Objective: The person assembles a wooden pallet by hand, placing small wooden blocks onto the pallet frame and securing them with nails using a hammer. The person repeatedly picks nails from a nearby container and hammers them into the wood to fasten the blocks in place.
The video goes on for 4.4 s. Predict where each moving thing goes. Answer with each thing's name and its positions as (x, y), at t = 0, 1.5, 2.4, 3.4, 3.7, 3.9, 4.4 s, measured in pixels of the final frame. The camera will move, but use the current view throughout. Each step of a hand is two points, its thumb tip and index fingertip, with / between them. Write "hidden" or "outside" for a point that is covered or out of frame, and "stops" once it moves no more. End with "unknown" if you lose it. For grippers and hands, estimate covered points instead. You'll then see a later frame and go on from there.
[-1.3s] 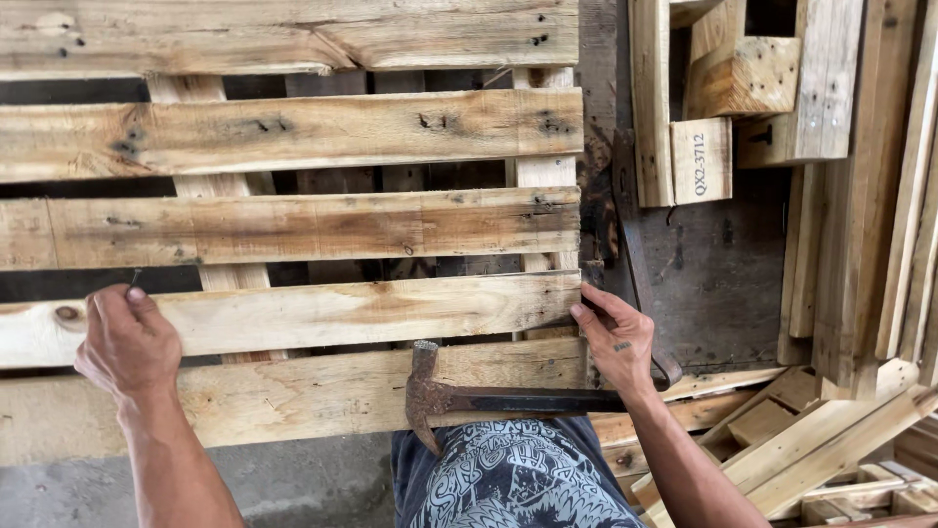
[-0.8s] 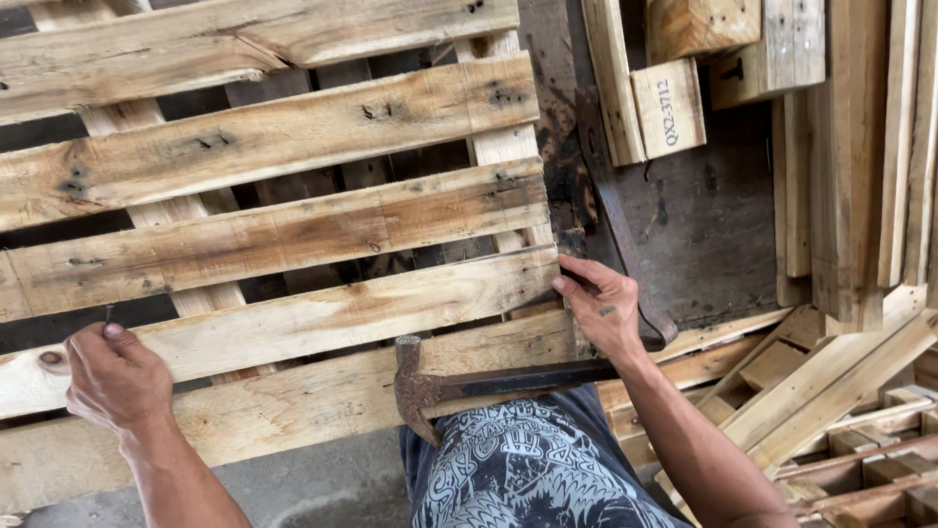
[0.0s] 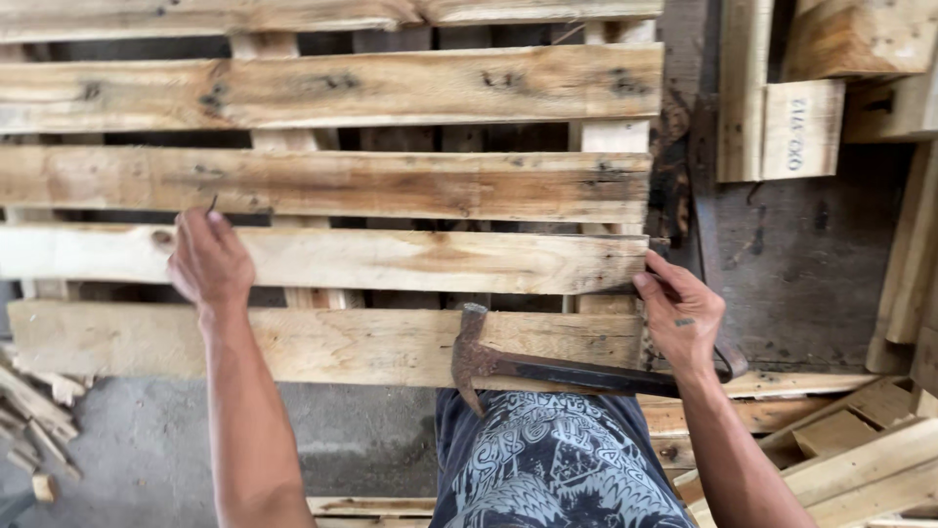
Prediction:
rusty claw hammer: (516, 367) (516, 367) (516, 367) (685, 331) (672, 319) (669, 316) (663, 312)
small metal nails: (213, 204) (596, 248) (559, 245) (559, 241) (557, 242) (555, 242) (547, 244)
left hand: (209, 214)/(208, 224) (600, 259)/(605, 249) (583, 245)/(583, 242) (585, 241)/(586, 233) (582, 241)/(580, 234) (577, 240)/(578, 233) (573, 244)/(571, 236)
right hand: (640, 275)/(650, 252) (621, 271)/(631, 249) (576, 390)/(586, 356) (661, 345)/(645, 337) (649, 331)/(634, 333) (649, 330)/(631, 325) (641, 330)/(624, 317)

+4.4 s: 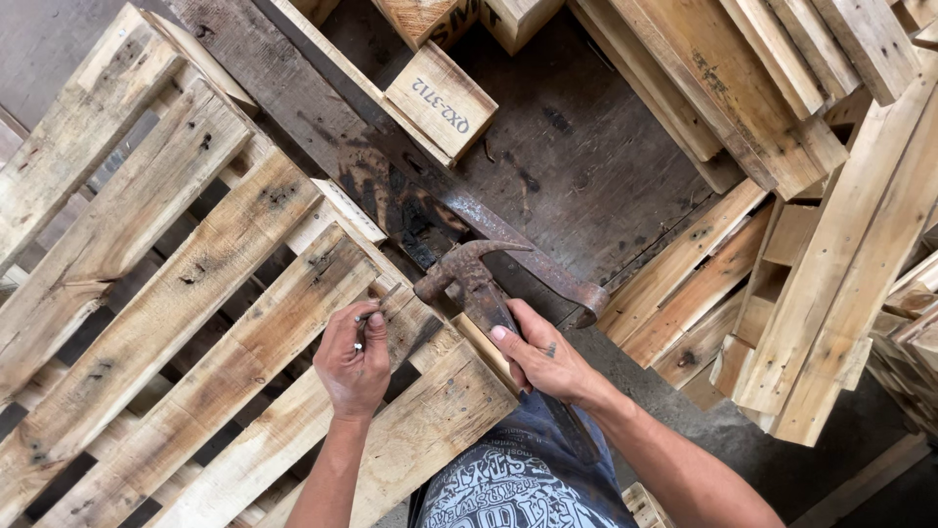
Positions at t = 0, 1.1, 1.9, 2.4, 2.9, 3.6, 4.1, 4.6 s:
rusty claw hammer: (490, 305) (458, 326) (450, 298) (496, 295) (489, 301) (479, 281) (491, 250) (479, 273)
pale wooden plank with a knot: (256, 452) (256, 452) (256, 452) (256, 452) (253, 457) (273, 449) (278, 442) (280, 441)
small metal nails: (361, 331) (399, 313) (406, 301) (411, 293) hidden hidden hidden hidden
left hand: (381, 312)/(379, 305) (409, 287)/(410, 283) (418, 284)/(418, 286) (419, 286)/(415, 280) (406, 322)/(379, 300) (395, 310)/(381, 287) (401, 299)/(390, 278) (461, 321)/(392, 284)
right hand: (492, 329)/(487, 321) (500, 359)/(494, 291) (500, 326)/(493, 272) (519, 319)/(524, 265) (526, 319)/(523, 283) (522, 296)/(522, 258) (532, 263)/(543, 242) (524, 275)/(533, 254)

